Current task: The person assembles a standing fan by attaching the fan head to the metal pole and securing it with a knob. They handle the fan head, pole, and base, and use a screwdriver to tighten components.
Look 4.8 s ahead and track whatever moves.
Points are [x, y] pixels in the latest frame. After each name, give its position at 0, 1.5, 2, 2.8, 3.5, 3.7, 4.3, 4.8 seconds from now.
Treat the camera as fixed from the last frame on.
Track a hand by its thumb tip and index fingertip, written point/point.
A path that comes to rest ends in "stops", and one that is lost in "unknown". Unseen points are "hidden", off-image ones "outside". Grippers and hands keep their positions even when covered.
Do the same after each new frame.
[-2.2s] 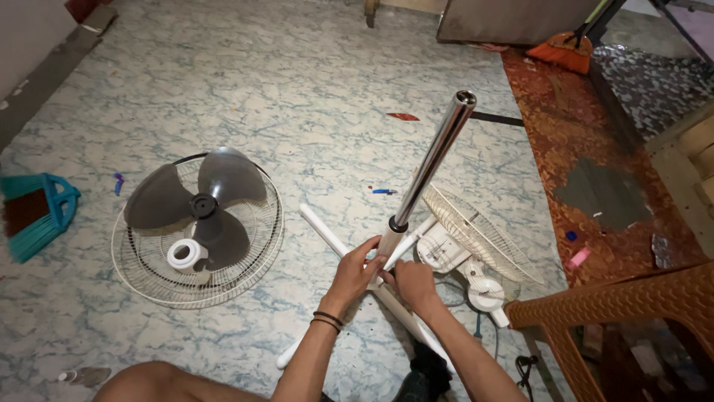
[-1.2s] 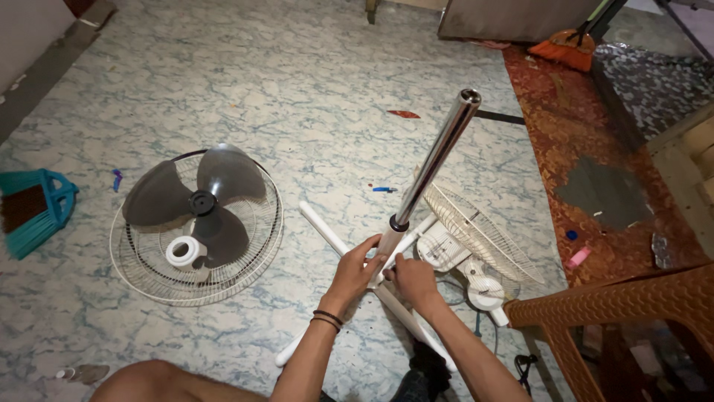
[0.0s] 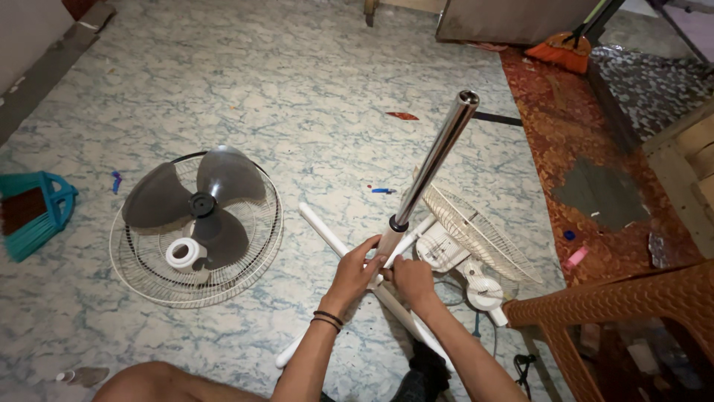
black-handled screwdriver: [389, 270] [391, 270] [397, 256] [394, 256] hidden hidden hidden hidden
right hand: [381, 272]/[399, 268] [387, 275]/[396, 264] [395, 262]/[399, 249] [396, 264]/[396, 252] [389, 261]/[400, 259] [392, 264]/[398, 264] [390, 259]/[402, 255] [391, 255]/[397, 255]

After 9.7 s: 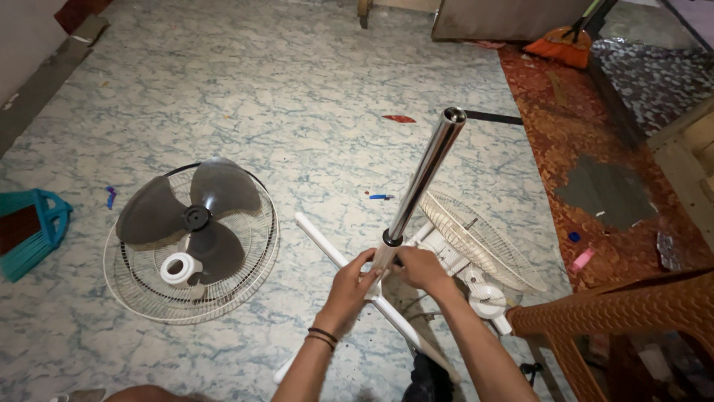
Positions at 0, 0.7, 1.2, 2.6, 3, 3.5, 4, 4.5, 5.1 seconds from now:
black-handled screwdriver: [397, 261] [389, 301] [344, 288] [345, 284] [346, 285] [348, 285] [358, 283] stops
left hand: [378, 273]/[376, 254] [368, 314]/[371, 291] [347, 301]/[339, 277] [347, 290]/[342, 274] [348, 292]/[344, 275] [352, 293]/[346, 278] [362, 291]/[357, 272] [352, 289]/[354, 272] [361, 287]/[362, 269]
right hand: [392, 269]/[396, 259] [379, 304]/[389, 296] [389, 262]/[408, 249] [370, 248]/[384, 236] [370, 249]/[384, 236] [397, 283]/[404, 271] [374, 329]/[376, 297] stops

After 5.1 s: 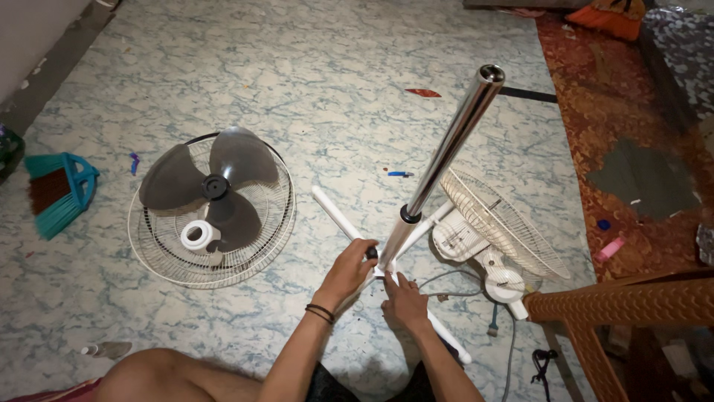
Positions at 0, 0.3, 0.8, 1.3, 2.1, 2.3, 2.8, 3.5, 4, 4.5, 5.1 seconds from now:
left hand: [375, 261]/[376, 243] [368, 264]/[380, 248] [384, 264]/[381, 258] [369, 262]/[371, 250] [379, 267]/[377, 254] [375, 262]/[373, 245] [373, 267]/[380, 255] [365, 262]/[372, 247] stops

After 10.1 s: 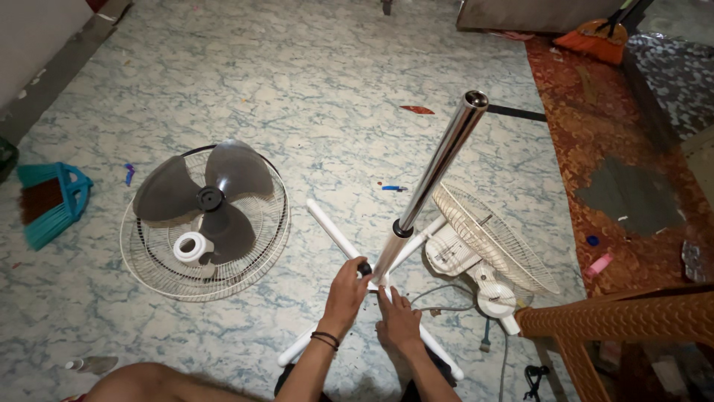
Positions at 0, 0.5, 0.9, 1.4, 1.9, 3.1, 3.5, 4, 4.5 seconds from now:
black-handled screwdriver: [365, 269] [366, 274] [371, 270] [356, 252] [362, 252] [361, 254] [360, 253] [366, 252] [367, 254]
left hand: [370, 275]/[365, 258] [372, 279]/[370, 267] [370, 277]/[372, 261] [358, 257]/[358, 243] [362, 257]/[364, 243] [361, 260]/[362, 245] [362, 259]/[362, 245] [365, 259]/[368, 245] [371, 259]/[371, 247]

